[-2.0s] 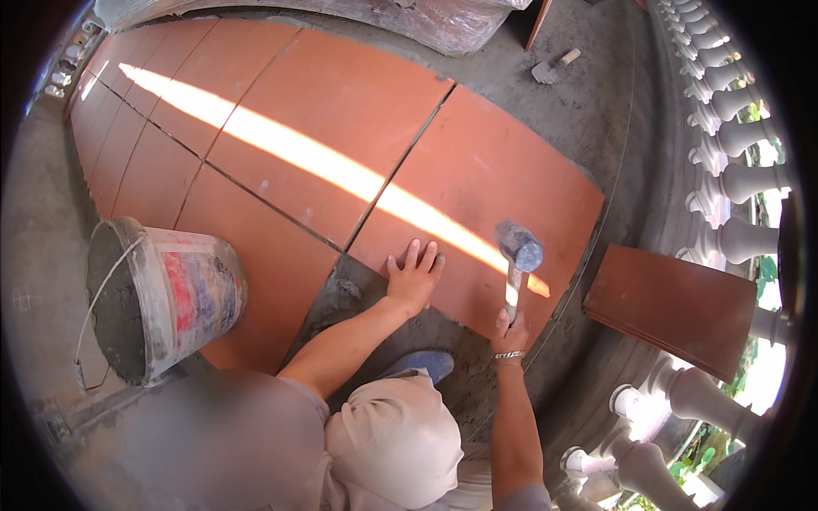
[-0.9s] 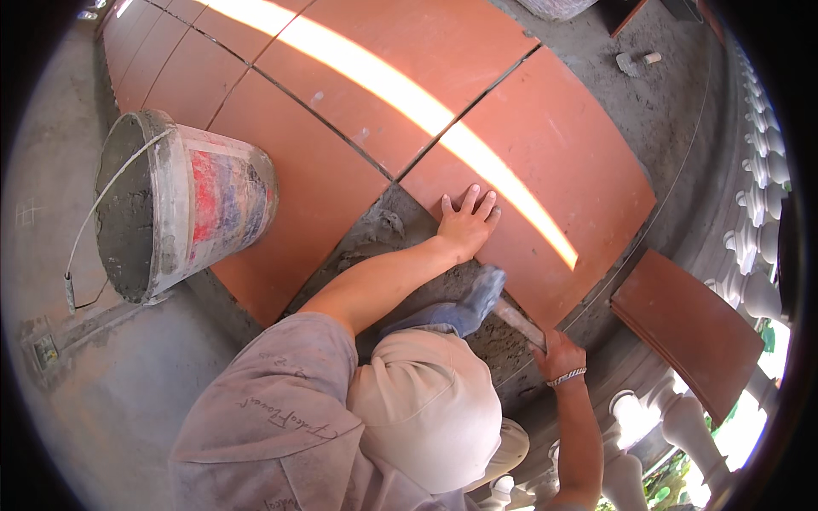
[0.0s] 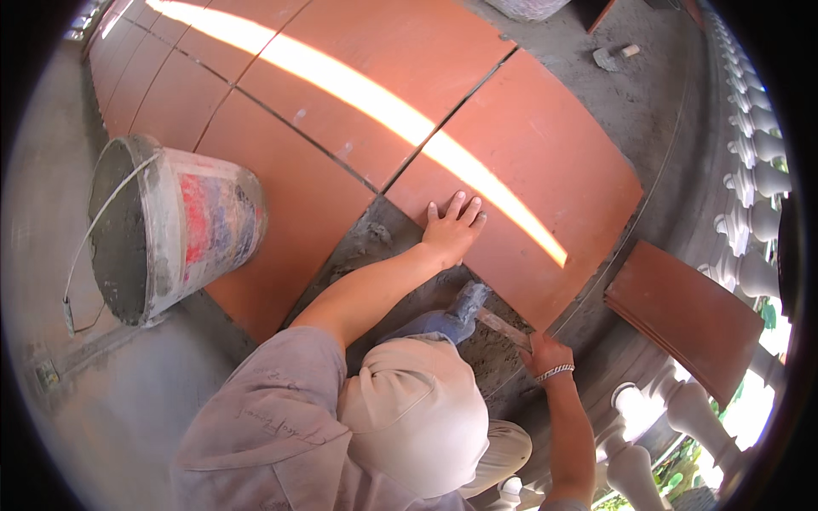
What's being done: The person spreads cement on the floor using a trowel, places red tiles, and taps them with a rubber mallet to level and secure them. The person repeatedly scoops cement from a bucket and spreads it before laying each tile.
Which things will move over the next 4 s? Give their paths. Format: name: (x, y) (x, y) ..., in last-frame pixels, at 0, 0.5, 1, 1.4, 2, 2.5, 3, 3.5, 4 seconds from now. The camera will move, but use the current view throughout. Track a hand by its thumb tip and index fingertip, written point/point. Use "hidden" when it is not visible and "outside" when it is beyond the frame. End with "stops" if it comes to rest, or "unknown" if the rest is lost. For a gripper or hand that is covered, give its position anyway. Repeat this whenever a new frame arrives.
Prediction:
rubber mallet with wooden handle: (487, 318) (551, 262) (551, 272) (612, 299) (549, 286) (543, 304) (543, 289) (590, 245) (500, 225)
left hand: (455, 254)/(480, 215) (446, 258)/(474, 214) (448, 257)/(471, 210) (493, 236)/(509, 175) (487, 233)/(505, 171) (489, 232)/(508, 169) (487, 237)/(504, 175) (450, 256)/(448, 212) (431, 265)/(433, 226)
right hand: (520, 353)/(535, 343) (513, 301)/(515, 312) (505, 303)/(502, 313) (541, 300)/(537, 300) (490, 312)/(487, 321) (489, 320)/(482, 332) (489, 315)/(487, 326) (523, 284)/(526, 287) (477, 274)/(486, 279)

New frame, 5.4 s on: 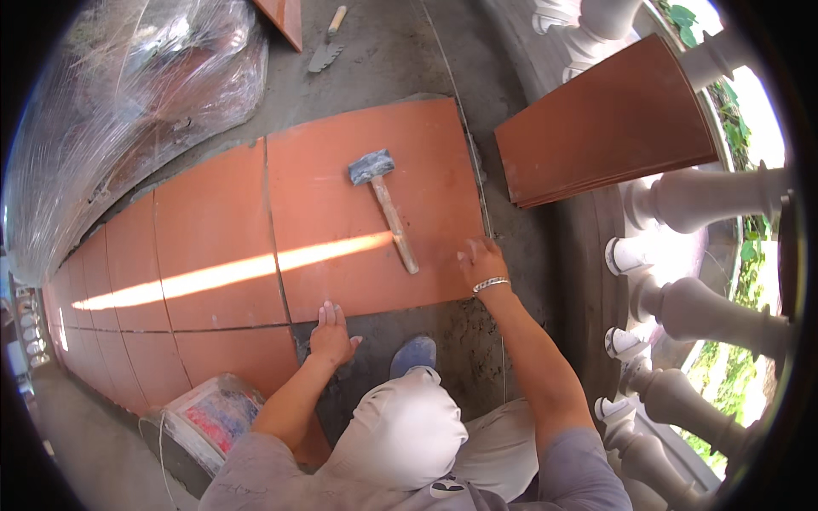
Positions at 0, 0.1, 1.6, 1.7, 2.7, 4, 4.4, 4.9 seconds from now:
left hand: (358, 336)/(335, 302) (358, 338)/(335, 304) (301, 475)/(293, 445) (292, 469)/(285, 439) (241, 465)/(254, 458) (197, 474)/(213, 469) unknown
right hand: (456, 254)/(465, 239) (473, 255)/(480, 241) (588, 367)/(574, 370) (573, 349)/(559, 352) (233, 452)/(256, 431) unknown

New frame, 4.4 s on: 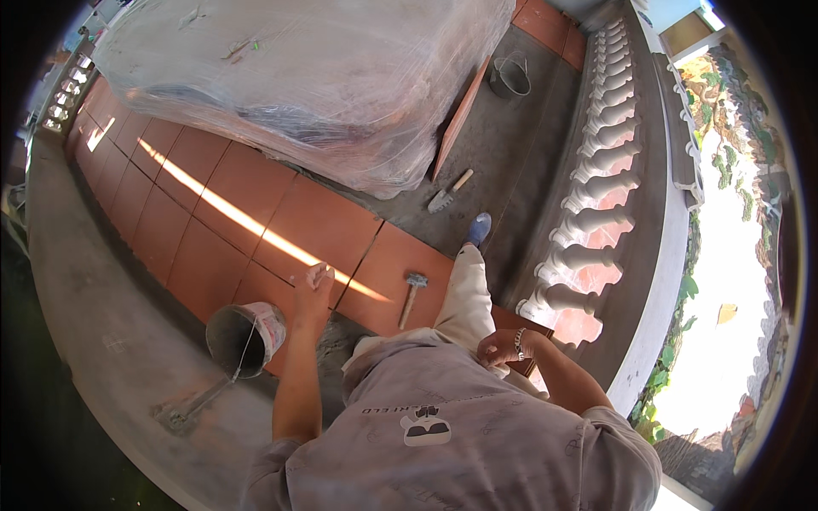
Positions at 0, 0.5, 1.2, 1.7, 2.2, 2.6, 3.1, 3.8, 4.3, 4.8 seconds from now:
white cement bucket with red label: (244, 339) (244, 339) (244, 339) (244, 339) (244, 339) (244, 339) (244, 339) (251, 334) (245, 333) (302, 344)
notched trowel with wooden handle: (447, 193) (447, 193) (461, 209) (509, 195) (478, 179) (485, 153) (352, 191) (289, 188) (243, 188) (228, 223)
left hand: (332, 271)/(325, 266) (328, 111)/(299, 118) (322, 133)/(295, 134) (351, 113)/(324, 113) (362, 105)/(334, 107) (373, 87)/(344, 92) (271, 232)/(278, 229) (257, 361)/(269, 350) (244, 357)/(244, 338) (300, 367)/(293, 349)
right hand: (483, 367)/(479, 363) (487, 226)/(483, 224) (464, 219)/(462, 220) (531, 206)/(532, 203) (504, 181)/(503, 176) (463, 183)/(455, 180) (385, 175)/(382, 169) (303, 169)/(304, 164) (244, 171)/(244, 166) (221, 206)/(221, 204)

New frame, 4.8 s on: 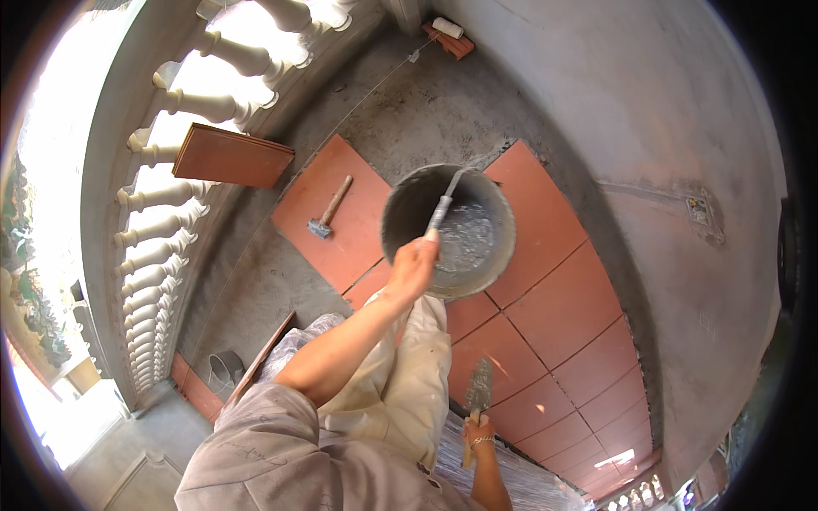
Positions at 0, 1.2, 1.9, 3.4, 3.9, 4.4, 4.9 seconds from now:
white cement bucket with red label: (447, 231) (323, 254) stops
notched trowel with wooden handle: (478, 393) (592, 327) (621, 331) (467, 168) (517, 128) (526, 112) (512, 114)
left hand: (433, 232)/(436, 258) (296, 297)/(315, 302) (509, 433)/(495, 433) (430, 263)/(406, 260) stops
right hand: (467, 419)/(468, 420) (572, 365)/(582, 356) (647, 368)/(646, 352) (474, 152)/(465, 149) (528, 108)/(521, 105) (532, 94)/(529, 91) (530, 140)/(536, 135)

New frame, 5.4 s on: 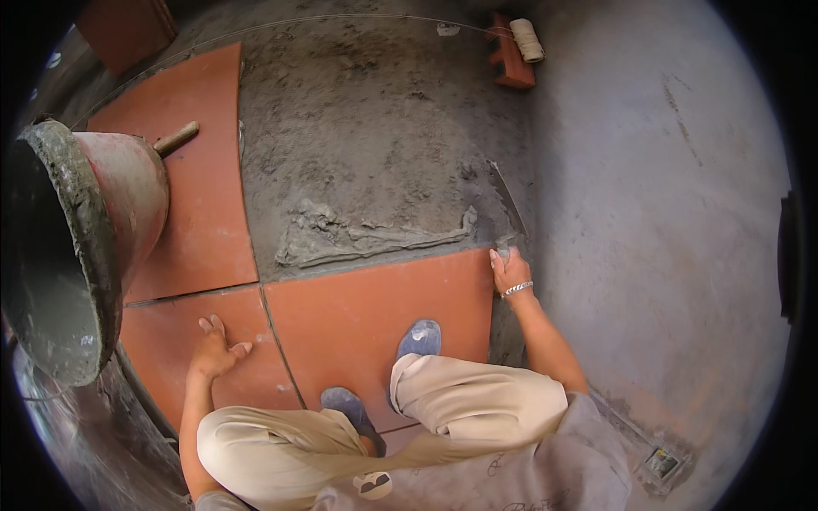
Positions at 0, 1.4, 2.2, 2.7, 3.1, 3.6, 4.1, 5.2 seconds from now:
notched trowel with wooden handle: (509, 211) (349, 198) (458, 160) (388, 202) (442, 126) (443, 238) (445, 192) (475, 218)
right hand: (489, 252)/(503, 256) (379, 218)/(403, 212) (476, 194)/(492, 198) (425, 225)/(444, 216) (464, 150)/(476, 162) (482, 266)/(499, 253) (484, 214)/(499, 210) (498, 251)/(514, 248)

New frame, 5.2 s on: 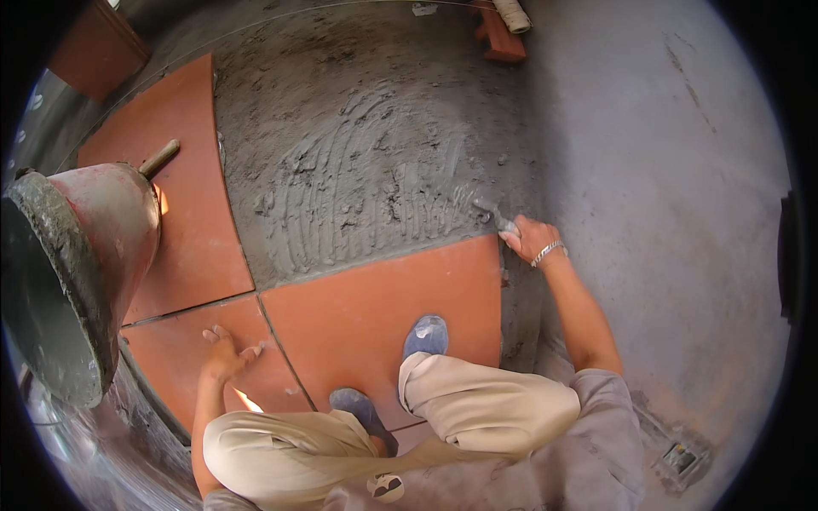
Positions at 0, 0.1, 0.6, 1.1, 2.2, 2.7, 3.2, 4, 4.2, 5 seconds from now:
notched trowel with wooden handle: (476, 201) (479, 168) (524, 129) (424, 95) (339, 38) (392, 52) (395, 55) (399, 60) (399, 60) (411, 68)
left hand: (258, 352)/(212, 326) (257, 353)/(211, 328) (254, 348)/(214, 322) (183, 346)/(176, 335) (45, 383)/(46, 351) (50, 384)/(50, 356) (50, 385)/(54, 361) (52, 384)/(55, 360) (54, 384)/(56, 360) (50, 369)/(53, 348)
right hand: (502, 234)/(520, 230) (505, 201)/(520, 203) (525, 149)/(534, 165) (423, 129)/(445, 128) (358, 62)/(378, 69) (395, 75)/(414, 84) (362, 44)/(365, 35) (324, 60)/(324, 57) (362, 120)/(357, 112) (422, 89)/(435, 78)

